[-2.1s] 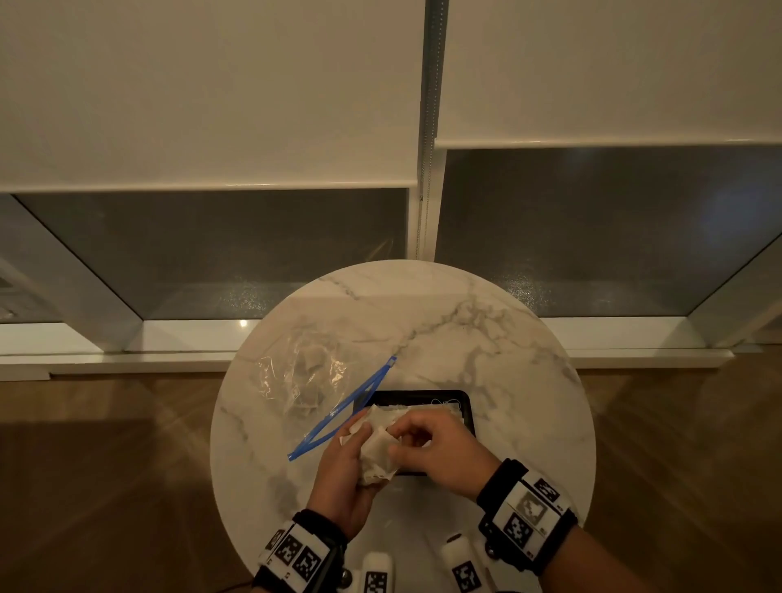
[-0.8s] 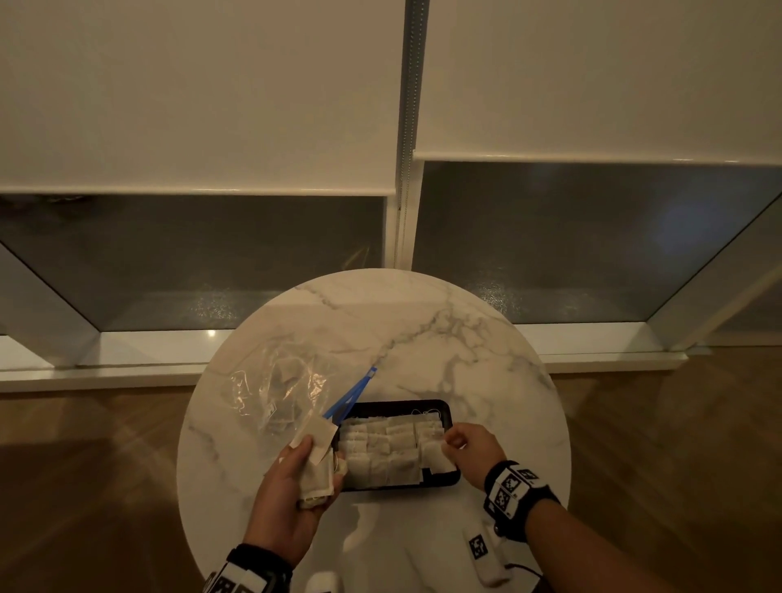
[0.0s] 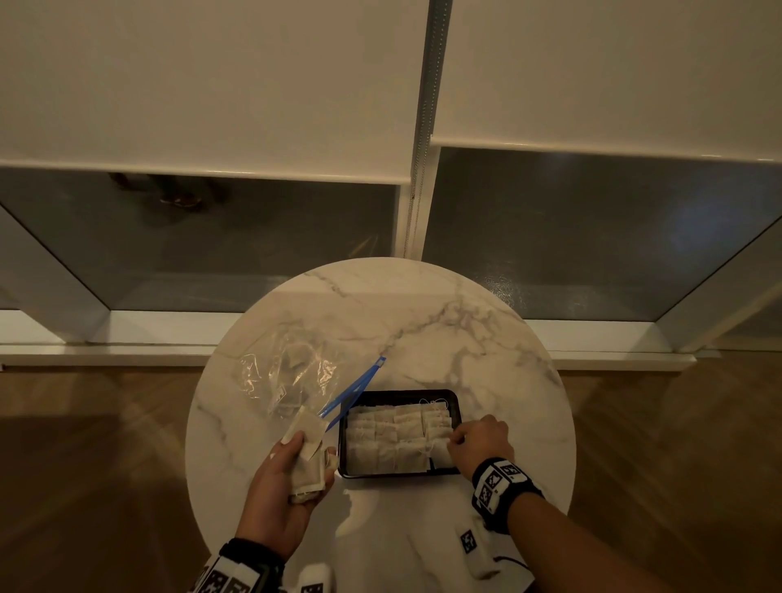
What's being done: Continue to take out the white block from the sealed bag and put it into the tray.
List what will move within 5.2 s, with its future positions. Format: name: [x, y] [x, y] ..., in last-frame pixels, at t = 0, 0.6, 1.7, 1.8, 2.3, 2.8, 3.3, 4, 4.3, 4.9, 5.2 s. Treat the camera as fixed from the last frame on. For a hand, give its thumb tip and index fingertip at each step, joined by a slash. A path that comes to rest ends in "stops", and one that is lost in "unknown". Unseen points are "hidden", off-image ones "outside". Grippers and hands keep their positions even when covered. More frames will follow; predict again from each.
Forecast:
stack of white blocks: [307, 460] [302, 462] [344, 482] [342, 480] [311, 473] [312, 475] [304, 477] [330, 463] [335, 452] [311, 447] [291, 446]
white block: hidden hidden [377, 450] [380, 443] [457, 427] [441, 434] [436, 444] hidden hidden hidden hidden
white block: hidden hidden hidden hidden hidden hidden hidden [331, 455] [341, 440] [371, 402] [388, 420]
left hand: [306, 435]/[311, 429] [300, 438]/[306, 435] [362, 453]/[361, 453] [357, 448]/[358, 451] [319, 439]/[322, 437] [319, 442]/[321, 443] [311, 444]/[314, 444] [324, 444]/[347, 432] [334, 442]/[351, 422] [307, 441]/[310, 420] [290, 437]/[294, 424]
right hand: [455, 439]/[451, 442] [457, 443]/[451, 443] [375, 442]/[376, 433] [386, 436]/[391, 430] [464, 432]/[453, 418] [442, 433]/[441, 436] [448, 444]/[442, 444] [344, 433]/[347, 428] [332, 453]/[330, 426] [376, 396]/[380, 377] [392, 409]/[383, 401]

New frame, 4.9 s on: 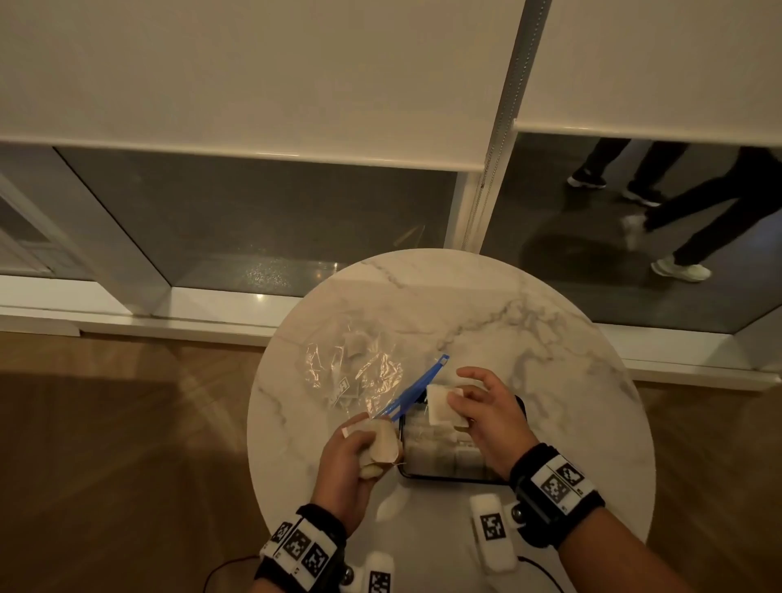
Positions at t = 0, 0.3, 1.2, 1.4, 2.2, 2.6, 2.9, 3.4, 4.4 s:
stack of white blocks: [378, 445] [357, 441] [320, 466] [318, 465] [396, 455] [403, 461] [391, 445] [357, 442] [342, 445]
white block: [445, 406] [457, 424] [421, 449] [418, 450] hidden hidden hidden [419, 455] [419, 455]
white block: hidden hidden hidden hidden [387, 432] [396, 427] [420, 405] [454, 440] [449, 460]
left hand: [373, 438]/[376, 416] [356, 433]/[359, 418] [323, 449]/[322, 436] [323, 449]/[322, 437] [400, 453]/[402, 431] [406, 459]/[409, 438] [395, 448]/[398, 425] [366, 441]/[364, 413] [347, 438]/[345, 414]
right hand: [449, 399]/[454, 379] [460, 413]/[450, 403] [436, 458]/[421, 439] [429, 464]/[422, 448] [390, 419]/[386, 409] [405, 411]/[404, 409] [429, 389]/[428, 392] [463, 432]/[461, 432] [458, 456]/[453, 451]

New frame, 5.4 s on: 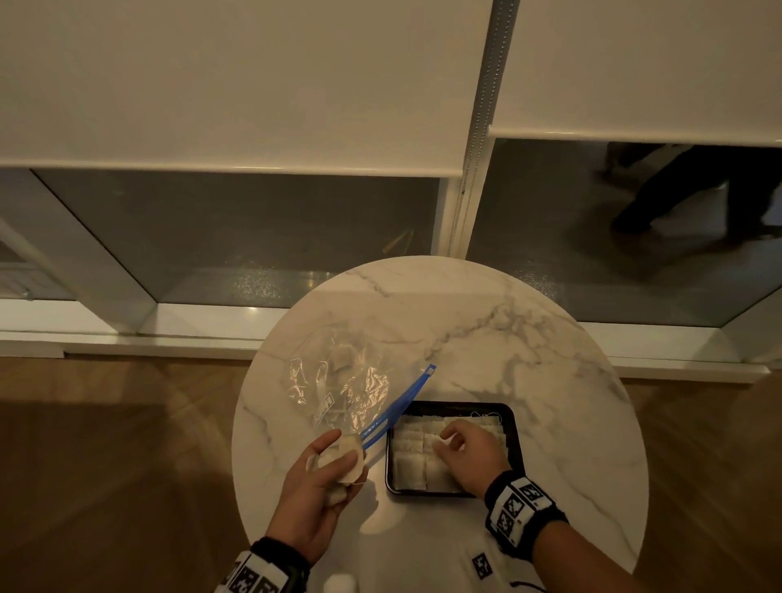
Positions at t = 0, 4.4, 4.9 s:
clear zip bag with blue seal: [346, 388] [323, 370] [346, 389]
left hand: [357, 460]/[345, 434] [330, 388]/[333, 389] [300, 388]/[312, 408]

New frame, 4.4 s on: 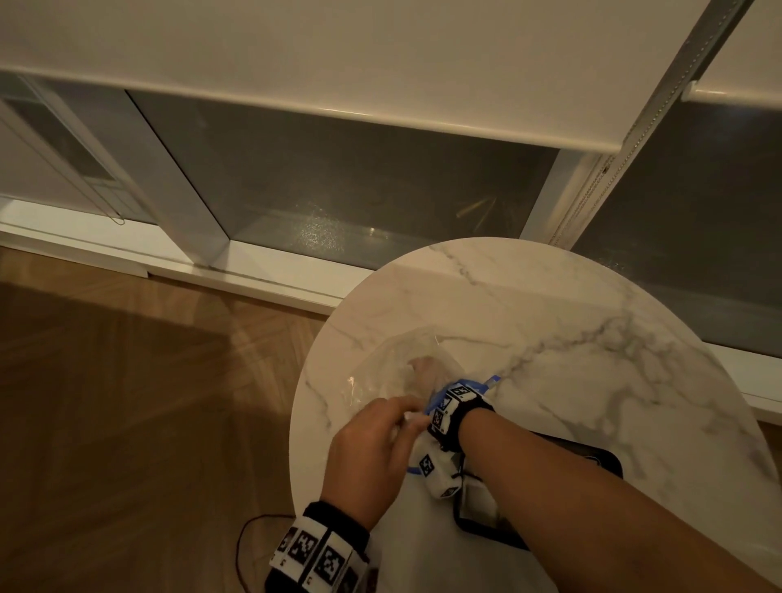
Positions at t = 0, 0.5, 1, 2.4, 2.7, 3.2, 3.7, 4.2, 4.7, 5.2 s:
bunch of white blocks: hidden hidden hidden [490, 450] [484, 464] [492, 507] [508, 529] [445, 500] [395, 508] [401, 499]
white block: hidden hidden hidden hidden hidden hidden [566, 467] [617, 490] [566, 526] [549, 523]
left hand: [415, 410]/[417, 410] [368, 380]/[377, 402] [374, 388]/[388, 396] [380, 402]/[388, 410] [446, 444]/[458, 458] [491, 507]/[493, 490] [512, 528]/[508, 496] [448, 500]/[446, 473] [396, 513]/[402, 486] [401, 500]/[398, 472]

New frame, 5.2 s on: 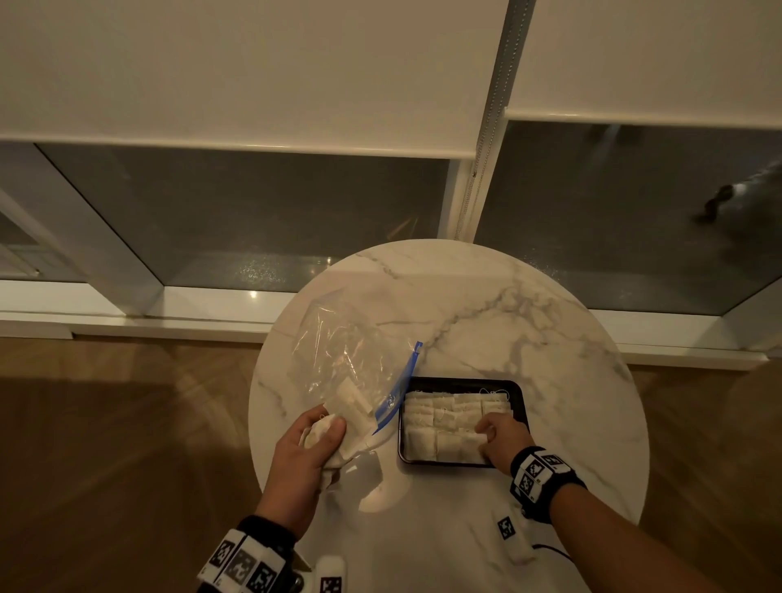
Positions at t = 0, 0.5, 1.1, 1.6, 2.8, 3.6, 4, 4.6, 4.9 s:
bunch of white blocks: [343, 423] [368, 423] [395, 393] [400, 393] [376, 392] [375, 393] [400, 407] [396, 424] [368, 415]
white block: hidden hidden [412, 393] [417, 395] [496, 427] [493, 429] hidden hidden hidden
white block: hidden hidden hidden hidden hidden hidden [411, 377] [427, 376] [442, 389]
left hand: [342, 419]/[340, 408] [367, 419]/[364, 409] [399, 386]/[393, 376] [400, 380]/[402, 380] [366, 380]/[374, 384] [363, 383]/[367, 388] [397, 385]/[403, 393] [400, 402]/[406, 401] [360, 401]/[365, 402]
right hand: [490, 452]/[478, 436] [468, 420]/[471, 410] [422, 405]/[432, 403] [430, 391]/[438, 395] [496, 417]/[490, 408] [504, 436]/[496, 428] [418, 373]/[420, 373] [432, 370]/[429, 374] [451, 388]/[447, 385]

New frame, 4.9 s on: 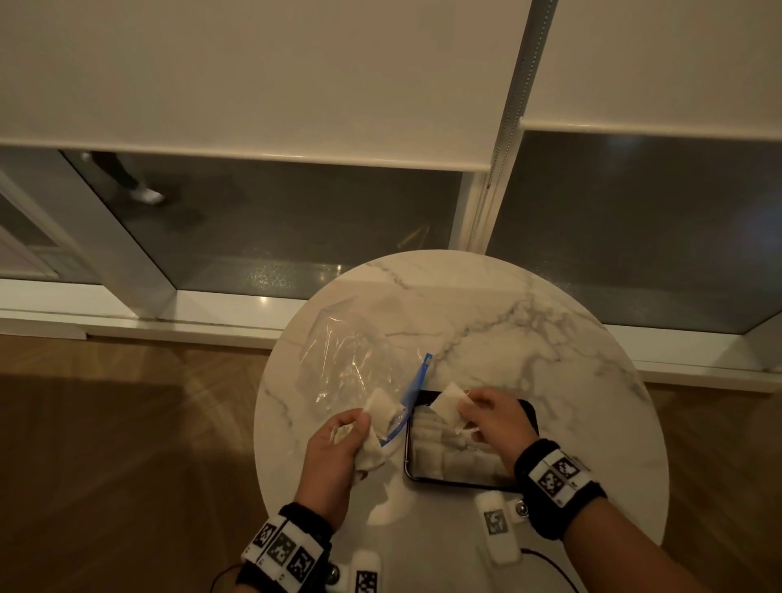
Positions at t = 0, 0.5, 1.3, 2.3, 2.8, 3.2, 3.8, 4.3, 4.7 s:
bunch of white blocks: [375, 430] [348, 440] [391, 452] [380, 449] [375, 448] [383, 450] [390, 452] stops
white block: [452, 406] [428, 460] hidden [427, 464] stops
white block: hidden hidden [408, 423] [464, 464] [456, 467] [452, 465] [444, 465] [448, 464] [453, 464]
left hand: [368, 416]/[372, 417] [342, 426]/[347, 424] [391, 422]/[396, 426] [385, 423]/[386, 419] [377, 424]/[379, 418] [386, 425]/[388, 422] [394, 424]/[396, 421] stops
right hand: [462, 404]/[457, 401] [435, 457]/[432, 449] [409, 405]/[401, 417] [476, 463]/[458, 450] [463, 469]/[457, 458] [454, 461]/[447, 444] [436, 460]/[423, 441] [451, 451]/[438, 441] [462, 451]/[444, 441]

